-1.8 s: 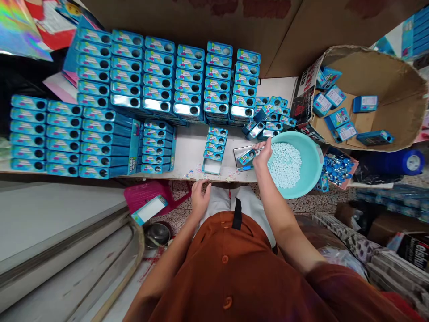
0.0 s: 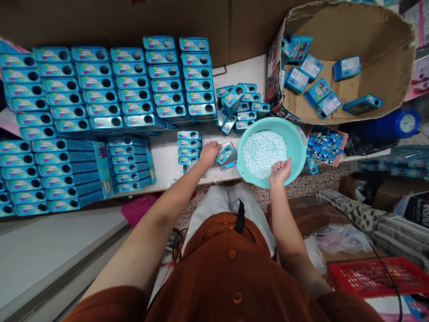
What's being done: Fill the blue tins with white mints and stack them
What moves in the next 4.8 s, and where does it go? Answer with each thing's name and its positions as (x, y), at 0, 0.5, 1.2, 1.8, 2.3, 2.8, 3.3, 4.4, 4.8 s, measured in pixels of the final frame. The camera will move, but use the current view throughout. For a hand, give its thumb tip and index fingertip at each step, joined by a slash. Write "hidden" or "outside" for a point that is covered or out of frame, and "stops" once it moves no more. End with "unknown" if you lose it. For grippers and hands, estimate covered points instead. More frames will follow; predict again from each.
blue mint tin: (225, 155) (225, 155) (229, 154) (225, 155) (247, 165) (221, 163) (224, 154) stops
left hand: (218, 151)/(222, 150) (216, 151)/(220, 152) (237, 162)/(233, 153) (228, 159)/(222, 152) (242, 171)/(247, 161) (229, 166)/(218, 160) (228, 160)/(218, 148) (219, 186)/(211, 181) (225, 164)/(212, 153)
right hand: (291, 158)/(283, 168) (292, 158)/(284, 168) (286, 153)/(280, 163) (277, 162)/(274, 163) (280, 163)/(275, 165) (282, 164)/(277, 165) (280, 170)/(276, 174) (267, 174)/(266, 174) (267, 174)/(265, 175)

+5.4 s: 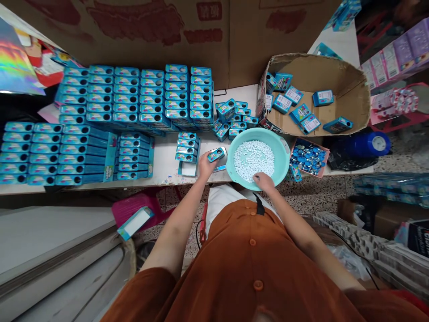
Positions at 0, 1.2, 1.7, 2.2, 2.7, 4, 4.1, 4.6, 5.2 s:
blue mint tin: (216, 156) (236, 158) (215, 157) (215, 154) (215, 155) (209, 166) (197, 175) (186, 167) (184, 164)
left hand: (217, 160)/(213, 153) (228, 164)/(233, 154) (221, 162)/(211, 155) (217, 159)/(212, 153) (209, 181)/(201, 165) (205, 172)/(210, 163) (190, 180)/(197, 169) (180, 172)/(188, 165) (186, 168)/(183, 154)

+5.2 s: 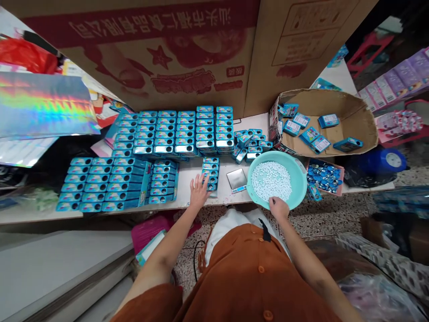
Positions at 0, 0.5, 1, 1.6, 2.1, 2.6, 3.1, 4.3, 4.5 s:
blue mint tin: (245, 139) (245, 139) (245, 158) (236, 176) stops
handful of white mints: hidden hidden hidden hidden hidden hidden (258, 187) (249, 168) (246, 167)
left hand: (210, 191)/(208, 177) (249, 160)/(243, 150) (245, 163)/(244, 154) (237, 183)/(232, 172) (223, 212)/(223, 209) (220, 211)/(219, 208) (228, 221)/(227, 219) (214, 213)/(214, 210) (211, 213)/(210, 211)
right hand: (271, 199)/(271, 202) (271, 198)/(270, 202) (271, 198)/(270, 202) (271, 198)/(271, 202) (273, 199)/(270, 202) (272, 199)/(270, 202) (256, 188)/(256, 184) (255, 157)/(252, 163) (253, 156)/(248, 164)

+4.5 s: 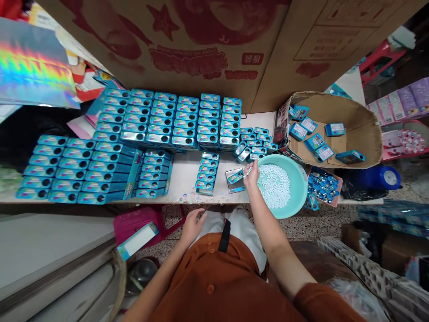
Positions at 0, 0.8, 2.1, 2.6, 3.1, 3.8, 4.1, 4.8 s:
handful of white mints: (249, 169) (245, 170) (269, 186) (258, 179) (249, 174) (252, 181) (261, 185) (279, 194)
left hand: (205, 214)/(205, 211) (200, 215)/(200, 211) (217, 202)/(218, 198) (240, 186)/(236, 175) (242, 185)/(240, 176) (250, 184)/(254, 181) (244, 176)/(244, 173) (235, 198)/(235, 197)
right hand: (258, 158)/(251, 167) (256, 159)/(248, 168) (276, 179)/(273, 184) (266, 173)/(262, 173) (249, 172)/(250, 168) (253, 179)/(252, 172) (262, 182)/(261, 177) (280, 189)/(279, 186)

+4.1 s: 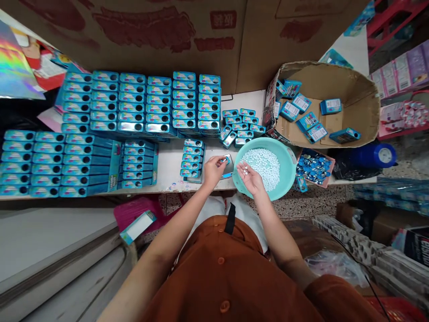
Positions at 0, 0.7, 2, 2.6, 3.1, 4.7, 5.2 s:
blue mint tin: (223, 162) (223, 162) (224, 165) (189, 185) (192, 180) hidden hidden
display tray of blue tins: (192, 160) (192, 160) (192, 160) (192, 160) (192, 160) (185, 182) (114, 164)
handful of white mints: (245, 171) (264, 179) (267, 187) (250, 191) (247, 196) hidden hidden
left hand: (226, 162)/(227, 160) (219, 185)/(219, 184) (223, 171)/(224, 164) (184, 195)/(192, 186) (186, 188)/(194, 181) (172, 185)/(172, 179) (94, 184)/(87, 177)
right hand: (246, 168)/(245, 162) (265, 174)/(264, 171) (265, 182)/(265, 180) (248, 186)/(249, 184) (245, 192)/(246, 189) (187, 185)/(185, 183) unknown

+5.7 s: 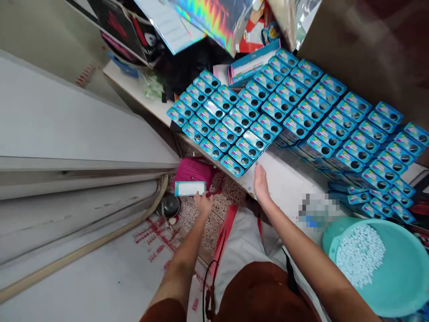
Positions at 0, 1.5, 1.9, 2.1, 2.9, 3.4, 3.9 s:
empty blue and white display tray: (190, 189) (274, 182) stops
blue mint tin: (359, 200) (359, 200) (359, 200) (362, 200) (352, 203) (338, 209) (328, 230)
left hand: (212, 196)/(207, 192) (276, 216)/(279, 210) (351, 234)/(363, 226) (354, 209)/(362, 202) (345, 210)/(348, 211) (331, 216)/(331, 217) (321, 238)/(320, 239)

